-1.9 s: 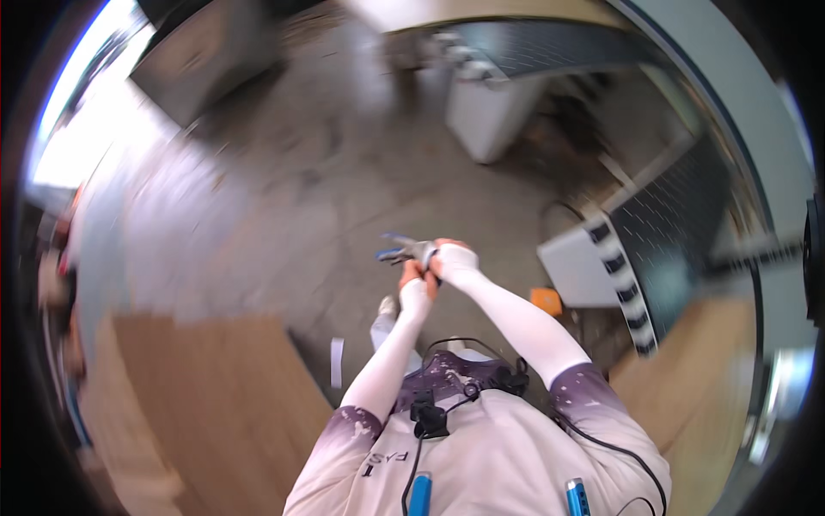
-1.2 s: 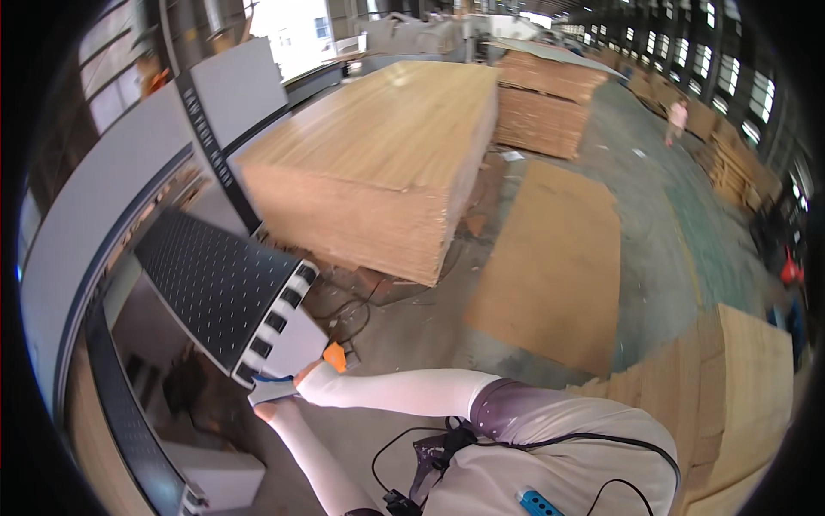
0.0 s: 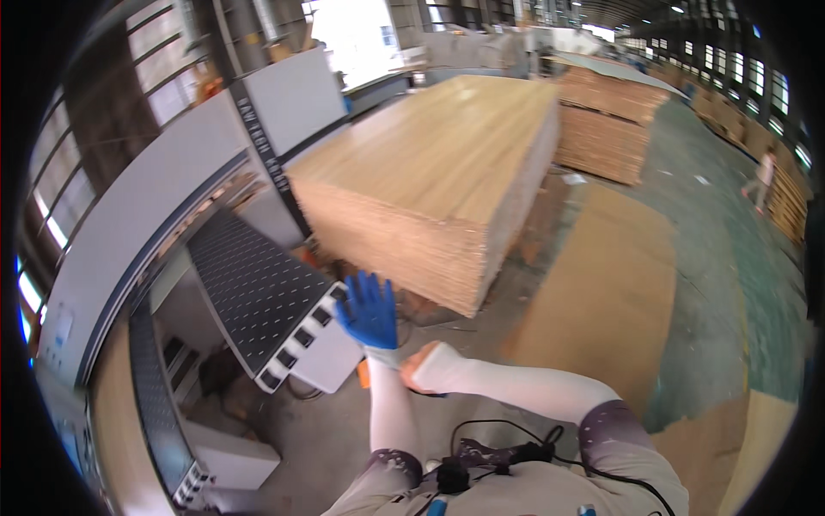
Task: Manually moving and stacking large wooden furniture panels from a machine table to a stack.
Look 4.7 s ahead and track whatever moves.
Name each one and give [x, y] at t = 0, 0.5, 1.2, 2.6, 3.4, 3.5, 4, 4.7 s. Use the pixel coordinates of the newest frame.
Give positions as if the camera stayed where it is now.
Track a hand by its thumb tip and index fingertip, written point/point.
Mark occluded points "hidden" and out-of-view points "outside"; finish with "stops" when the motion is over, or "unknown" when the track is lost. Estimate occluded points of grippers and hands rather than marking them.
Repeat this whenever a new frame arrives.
large light wood-grain panel: [445, 135] [445, 135] [445, 135] [445, 135] [445, 135] [445, 135] [445, 135] [405, 148]
left hand: [337, 305]/[352, 280] [312, 329]/[320, 319] [362, 378]/[367, 372] [393, 360]/[397, 364] [452, 323]/[444, 317] [453, 319]/[446, 312] [468, 273]/[467, 269] [443, 221]/[448, 235]
right hand: [410, 376]/[419, 372] [376, 308]/[377, 313] [371, 368]/[374, 355] [403, 345]/[404, 354] [434, 243]/[427, 238] [435, 239]/[433, 232] [447, 217]/[445, 223] [449, 220]/[441, 229]

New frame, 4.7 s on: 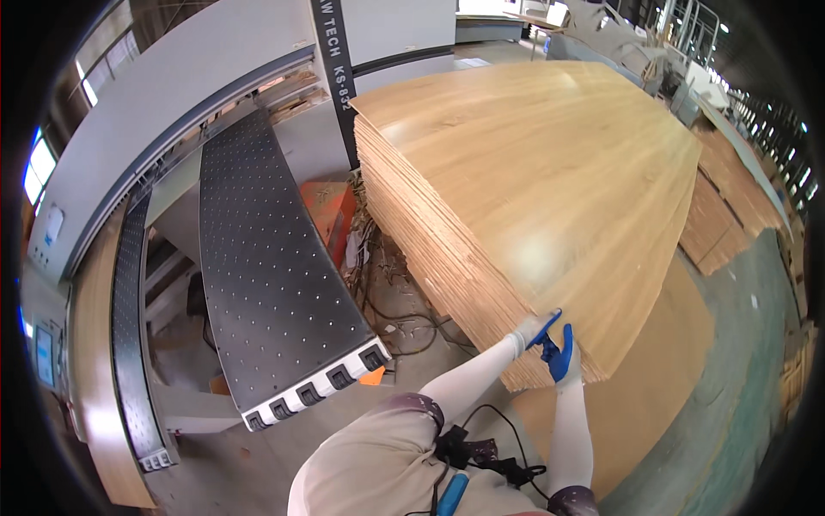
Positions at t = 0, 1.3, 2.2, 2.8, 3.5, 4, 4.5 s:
large light wood-grain panel: [554, 168] [307, 427] [130, 462] [200, 432] [287, 512] outside [324, 504]
left hand: [555, 309]/[548, 326] outside [133, 474]/[140, 475] [88, 418]/[89, 411] [195, 492]/[188, 482] [191, 483]/[183, 475] outside
right hand: [566, 324]/[549, 326] [594, 440]/[588, 423] unknown

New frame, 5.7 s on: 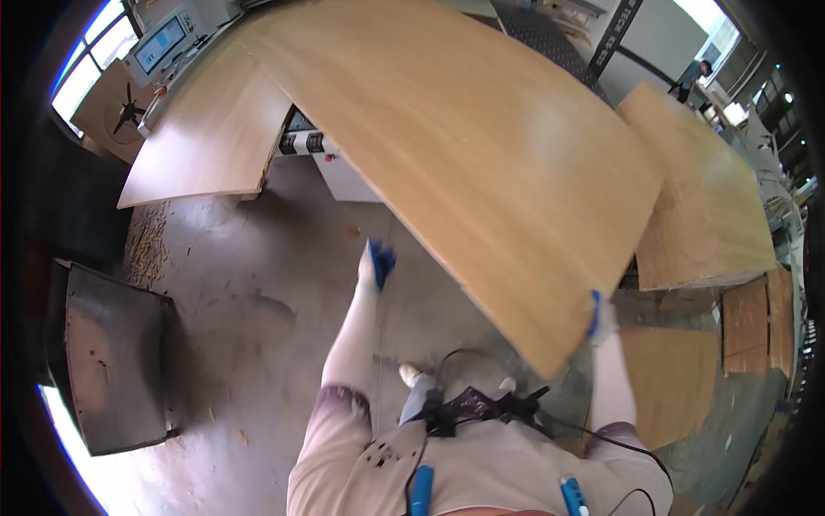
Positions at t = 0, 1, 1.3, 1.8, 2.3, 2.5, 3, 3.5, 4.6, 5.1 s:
large light wood-grain panel: [483, 135] [401, 92] [388, 91] [306, 100] [293, 105] [295, 118] [265, 96] [244, 89] [308, 18] [308, 18]
left hand: [367, 243]/[379, 241] [445, 234]/[453, 229] [436, 227]/[435, 220] [216, 292]/[214, 284] [269, 316]/[276, 318] [283, 337]/[288, 340] [251, 265]/[255, 267] [227, 213]/[217, 227] [388, 211]/[391, 212] [571, 219]/[572, 221]
right hand: [600, 292]/[590, 291] [580, 173]/[585, 183] [584, 167]/[578, 175] [466, 228]/[461, 226] [380, 106]/[386, 92] [371, 112]/[376, 99] [331, 84]/[336, 75] [302, 73]/[309, 64] [543, 123]/[548, 125] [669, 280]/[667, 279]

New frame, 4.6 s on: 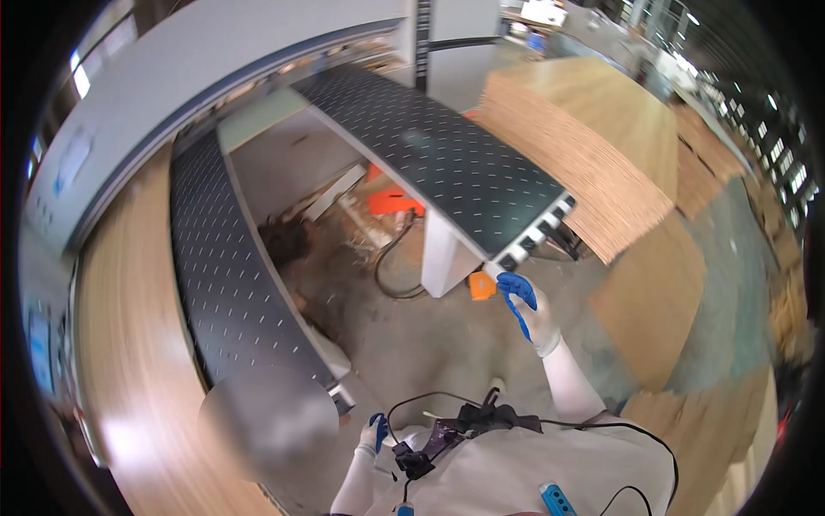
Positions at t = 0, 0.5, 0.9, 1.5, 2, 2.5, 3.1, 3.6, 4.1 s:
large light wood-grain panel: [612, 110] [612, 110] [612, 110] [612, 110] [639, 113] [619, 103] [613, 108] [618, 131] [590, 152]
left hand: [381, 418]/[382, 413] [541, 303]/[540, 299] [635, 257]/[633, 250] [666, 207]/[670, 203] [671, 218]/[669, 216] [644, 202]/[642, 202] [611, 168]/[612, 174] [621, 212]/[621, 216] [592, 287]/[589, 286]
right hand: [509, 300]/[505, 281] [659, 297]/[654, 290] [651, 331]/[652, 333] [642, 347]/[640, 351] [681, 225]/[679, 224] [661, 203]/[658, 206] [620, 173]/[612, 175] [633, 215]/[624, 221] [664, 221]/[652, 217]

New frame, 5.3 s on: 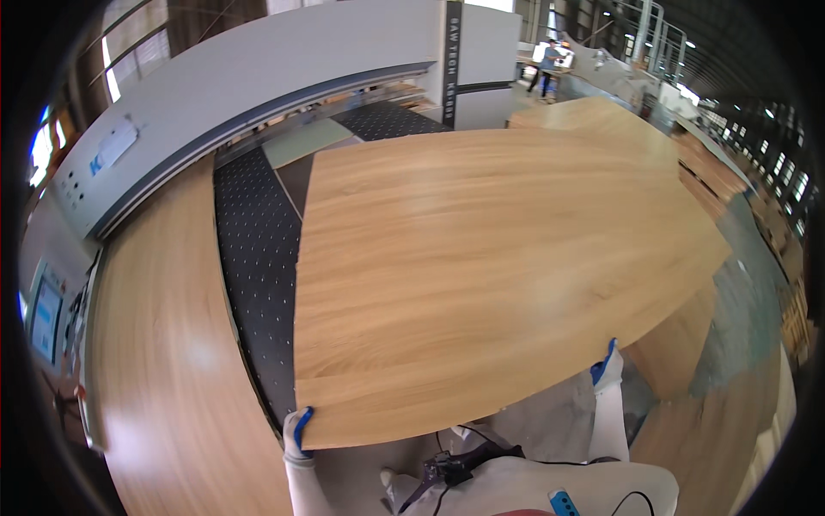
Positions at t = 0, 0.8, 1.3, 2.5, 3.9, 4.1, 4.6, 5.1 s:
large light wood-grain panel: [496, 252] [525, 272] [586, 271] [656, 239] [550, 282] [508, 272] [482, 263] [462, 340]
left hand: [305, 414]/[312, 410] [368, 396]/[355, 381] [500, 370]/[477, 356] [594, 396]/[581, 390] [573, 417]/[566, 415] [557, 394]/[554, 387] [556, 377]/[545, 367] [541, 452]/[523, 442]
right hand: [616, 338]/[604, 334] [545, 412]/[540, 406] [673, 392]/[670, 389] [714, 262]/[714, 269] [564, 410]/[553, 411] [602, 403]/[583, 404] [563, 219]/[563, 212] [581, 225]/[578, 232]

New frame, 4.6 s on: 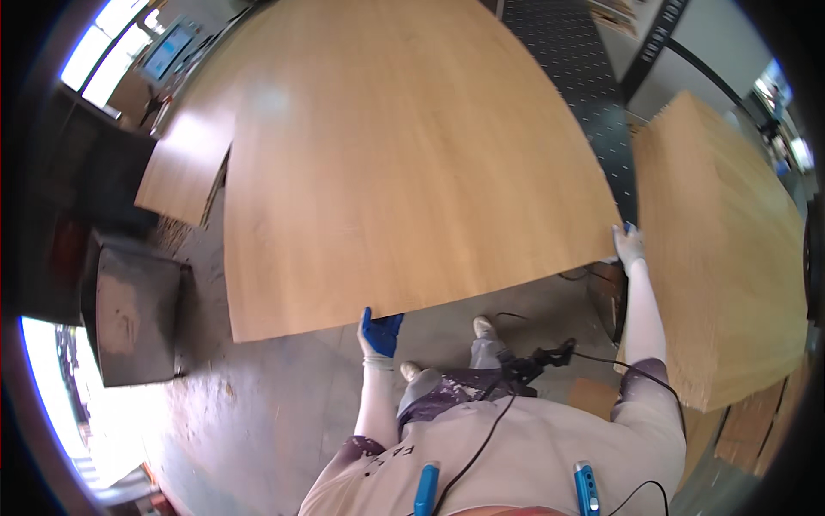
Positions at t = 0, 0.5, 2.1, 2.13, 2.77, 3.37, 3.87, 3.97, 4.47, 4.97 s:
large light wood-grain panel: [393, 142] [286, 179] [240, 84] [241, 85] [211, 98] [195, 117] [195, 119] [196, 117] [222, 79] [222, 79]
left hand: [367, 307]/[380, 293] [262, 310]/[272, 294] [229, 359]/[236, 366] [229, 360]/[235, 367] [208, 289]/[215, 284] [205, 239]/[202, 244] [192, 232]/[194, 233] [192, 235]/[197, 231] [302, 247]/[312, 253] [382, 220]/[385, 225]
right hand: [614, 224]/[629, 222] [591, 237]/[590, 244] [315, 126]/[319, 115] [316, 127]/[318, 116] [285, 93]/[289, 83] [270, 98]/[290, 83] [261, 98]/[278, 83] [259, 99]/[274, 84] [367, 220]/[381, 217] [462, 378]/[478, 377]

